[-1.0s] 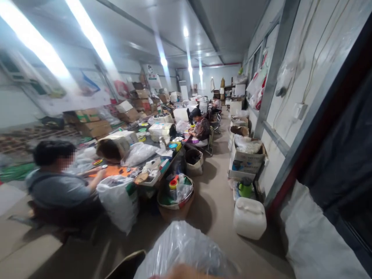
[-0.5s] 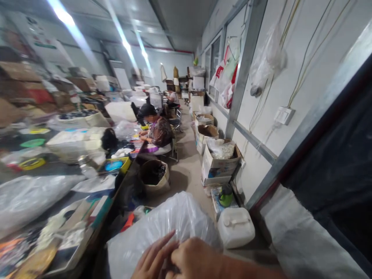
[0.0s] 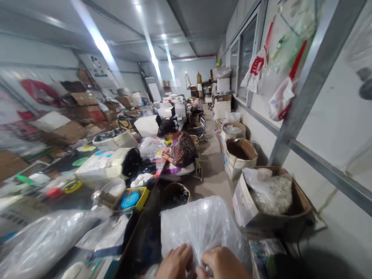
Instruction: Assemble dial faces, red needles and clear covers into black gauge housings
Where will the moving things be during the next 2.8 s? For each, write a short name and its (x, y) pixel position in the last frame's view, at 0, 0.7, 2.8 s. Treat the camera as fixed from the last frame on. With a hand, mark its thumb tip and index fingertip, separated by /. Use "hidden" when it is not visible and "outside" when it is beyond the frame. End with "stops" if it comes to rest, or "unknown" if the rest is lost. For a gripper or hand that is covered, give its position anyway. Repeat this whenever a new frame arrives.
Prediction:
clear plastic bag of covers: (201, 229) (200, 125) (190, 107)
left hand: (185, 249)/(189, 249) (195, 127)/(196, 125) (191, 108)/(191, 108)
right hand: (198, 272)/(202, 276) (199, 123)/(201, 126) (192, 106)/(192, 106)

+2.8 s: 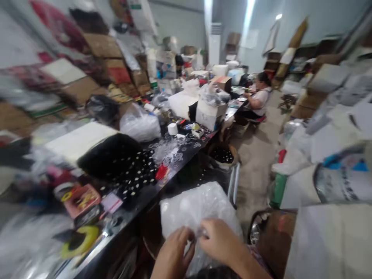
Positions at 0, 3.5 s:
clear plastic bag of covers: (199, 213) (210, 144)
right hand: (206, 236)/(204, 238) (209, 144)/(211, 143)

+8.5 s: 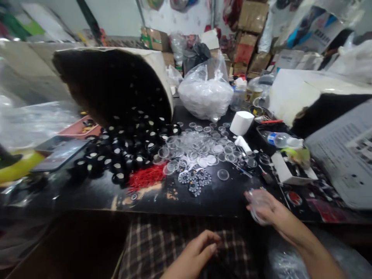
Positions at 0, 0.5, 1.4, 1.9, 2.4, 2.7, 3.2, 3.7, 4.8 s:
handful of clear covers: (259, 206) (219, 161) hidden hidden hidden hidden hidden hidden hidden
black gauge housing: hidden hidden (146, 182) (157, 183) (164, 184) (167, 186) (166, 188) (160, 192) (135, 186)
black printed dial face: hidden hidden (180, 177) (169, 181) (163, 184) (166, 186) (167, 190) hidden (136, 186)
left hand: (218, 248)/(221, 244) (104, 189)/(106, 185) (146, 182)/(147, 179) (150, 180)/(159, 177) (159, 185)/(164, 177) (162, 187)/(168, 179) (165, 188)/(170, 182) (161, 197)/(163, 185) (137, 183)/(140, 179)
right hand: (258, 208)/(252, 196) (211, 162)/(215, 155) (179, 176)/(182, 174) (171, 176)/(171, 175) (166, 179)/(166, 179) (168, 180)/(170, 180) (168, 183)/(171, 181) (166, 187)/(166, 184) (159, 178)/(160, 180)

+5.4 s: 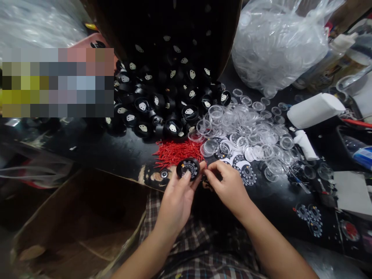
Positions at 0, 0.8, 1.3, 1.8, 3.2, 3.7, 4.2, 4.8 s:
black gauge housing: (188, 169) (201, 172) (203, 179) (167, 165) (186, 176) (202, 181) (200, 185) (206, 187)
black printed dial face: (189, 169) (203, 173) (204, 180) (167, 165) (187, 176) (204, 182) (205, 184) (207, 188)
red gauge needle: (203, 173) (206, 177) (209, 186) (281, 195) (286, 198) stops
red gauge needle: hidden hidden hidden hidden (205, 182) (205, 186) (206, 191) (206, 190)
left hand: (189, 169)/(191, 161) (205, 178)/(203, 168) (200, 181)/(197, 170) (168, 167)/(166, 163) (190, 179)/(186, 163) (203, 187)/(203, 174) (201, 193)/(201, 179) (206, 192)/(208, 177)
right hand: (206, 171)/(207, 174) (211, 177)/(211, 185) (208, 187)/(211, 196) (278, 192)/(285, 204) (211, 182)/(212, 189) (211, 186)/(211, 192) (207, 194)/(211, 205) (213, 196)/(215, 205)

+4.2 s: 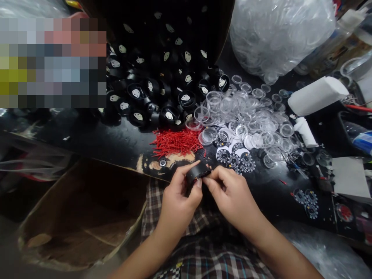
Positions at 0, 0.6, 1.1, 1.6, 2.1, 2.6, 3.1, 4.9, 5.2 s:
black gauge housing: (198, 171) (204, 173) (205, 170) (209, 170) (212, 170) (216, 178) (207, 181) hidden hidden
red gauge needle: (204, 177) (205, 175) (207, 172) (209, 170) hidden hidden hidden hidden hidden
clear round cover: hidden hidden hidden (244, 132) (214, 167) hidden hidden hidden hidden
left hand: (199, 179)/(199, 165) (204, 178)/(206, 163) (200, 171)/(204, 166) (202, 167)/(207, 162) (215, 167)/(214, 156) (221, 182)/(221, 164) (214, 186)/(215, 171) unknown
right hand: (206, 179)/(210, 189) (211, 181)/(214, 189) (213, 170)/(210, 176) (246, 133)/(241, 126) (218, 165)/(209, 157) (225, 155)/(222, 173) (207, 159)/(217, 177) (198, 196)/(200, 201) (237, 173)/(236, 159)

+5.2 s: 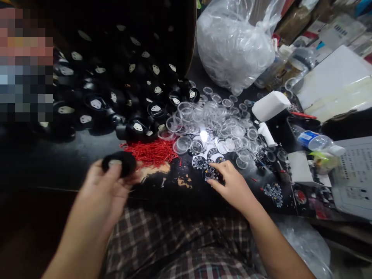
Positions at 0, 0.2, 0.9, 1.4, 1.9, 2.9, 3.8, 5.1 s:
black gauge housing: hidden (166, 180) (185, 179) (192, 186) (193, 188) (164, 175) (177, 177) (189, 184)
black printed dial face: (212, 174) (212, 173) (203, 181) (195, 191) (196, 192) (164, 175) (178, 178) (191, 184)
red gauge needle: hidden hidden hidden hidden hidden (177, 170) (180, 183) (189, 185)
right hand: (213, 178)/(211, 164) (211, 178)/(209, 166) (205, 175)/(203, 176) (198, 182)/(199, 184) (199, 182)/(204, 184) (178, 173)/(182, 176) (184, 182)/(186, 190) (226, 164)/(226, 164)

